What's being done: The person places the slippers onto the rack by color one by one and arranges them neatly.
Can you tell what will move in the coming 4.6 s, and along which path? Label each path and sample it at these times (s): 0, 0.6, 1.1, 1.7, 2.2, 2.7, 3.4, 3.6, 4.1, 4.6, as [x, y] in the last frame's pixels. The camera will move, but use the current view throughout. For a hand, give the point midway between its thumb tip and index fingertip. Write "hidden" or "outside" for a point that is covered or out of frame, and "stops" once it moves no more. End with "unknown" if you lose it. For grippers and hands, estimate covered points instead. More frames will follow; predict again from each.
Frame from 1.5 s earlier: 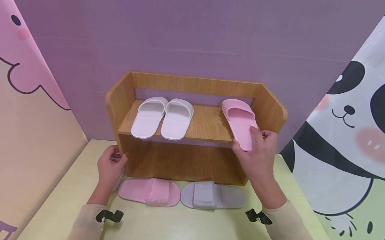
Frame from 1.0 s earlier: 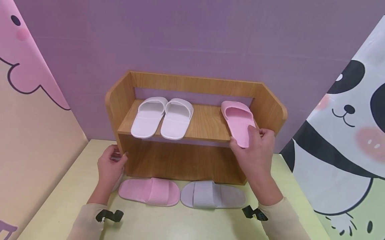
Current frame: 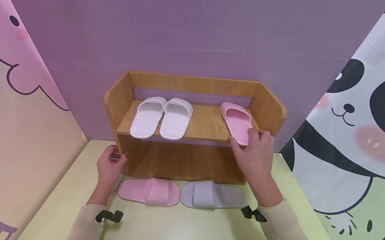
left hand: [134, 149] [134, 150] [134, 150] [134, 149] [134, 150] [134, 150] [133, 153] [131, 158] [125, 167] [133, 173]
right hand: [245, 135] [250, 136] [265, 147] [264, 155] [261, 155] stops

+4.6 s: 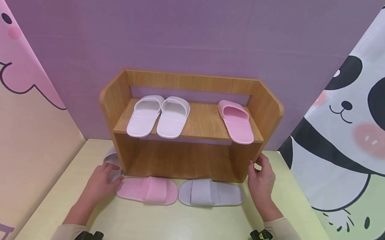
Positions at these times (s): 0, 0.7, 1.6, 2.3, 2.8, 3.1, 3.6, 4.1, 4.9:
pink slipper: [147, 190] [147, 190] [149, 189] [153, 181] [169, 177] [179, 174] [188, 166] [189, 147] [193, 118]
left hand: [131, 172] [144, 185] [145, 189] [148, 182] [163, 179] [170, 176] [177, 169] [180, 153] [190, 126]

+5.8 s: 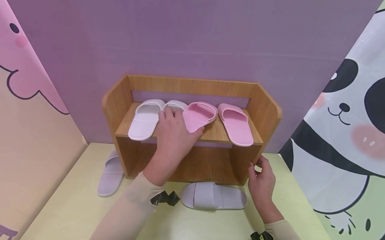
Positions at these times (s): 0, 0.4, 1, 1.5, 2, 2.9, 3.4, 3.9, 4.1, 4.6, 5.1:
pink slipper: [197, 118] [199, 119] [200, 123] [201, 123] [204, 123] [209, 124] stops
left hand: [198, 122] [199, 126] [197, 135] [204, 135] [209, 138] [214, 141] [214, 141] [208, 143] [196, 144] [161, 150] [131, 154]

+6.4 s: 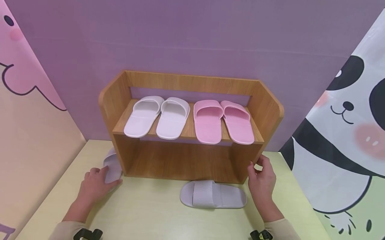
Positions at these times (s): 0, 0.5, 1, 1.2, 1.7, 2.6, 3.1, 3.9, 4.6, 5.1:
gray slipper: [111, 171] [111, 170] [111, 168] [110, 166] [106, 159] [96, 144] [90, 139] [86, 141] [101, 147] [127, 152]
left hand: [125, 172] [124, 173] [121, 171] [120, 169] [116, 165] [108, 157] [104, 154] [99, 159] [110, 164] [128, 166]

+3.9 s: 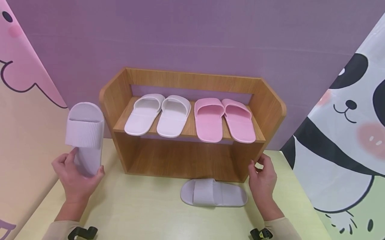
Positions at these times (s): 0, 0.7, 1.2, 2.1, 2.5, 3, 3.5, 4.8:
gray slipper: [86, 139] [101, 145] [127, 150] [156, 161] [166, 168] [173, 169] [173, 164] [174, 160]
left hand: [99, 157] [111, 162] [129, 164] [150, 174] [160, 178] [166, 178] [169, 174] [180, 166]

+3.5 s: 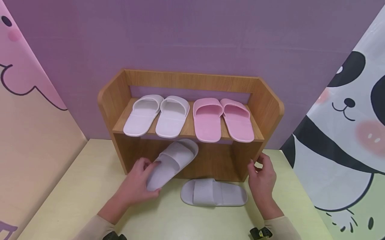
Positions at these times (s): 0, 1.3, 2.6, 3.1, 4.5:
left hand: [169, 174] [180, 167] [181, 167] [182, 167] [143, 168]

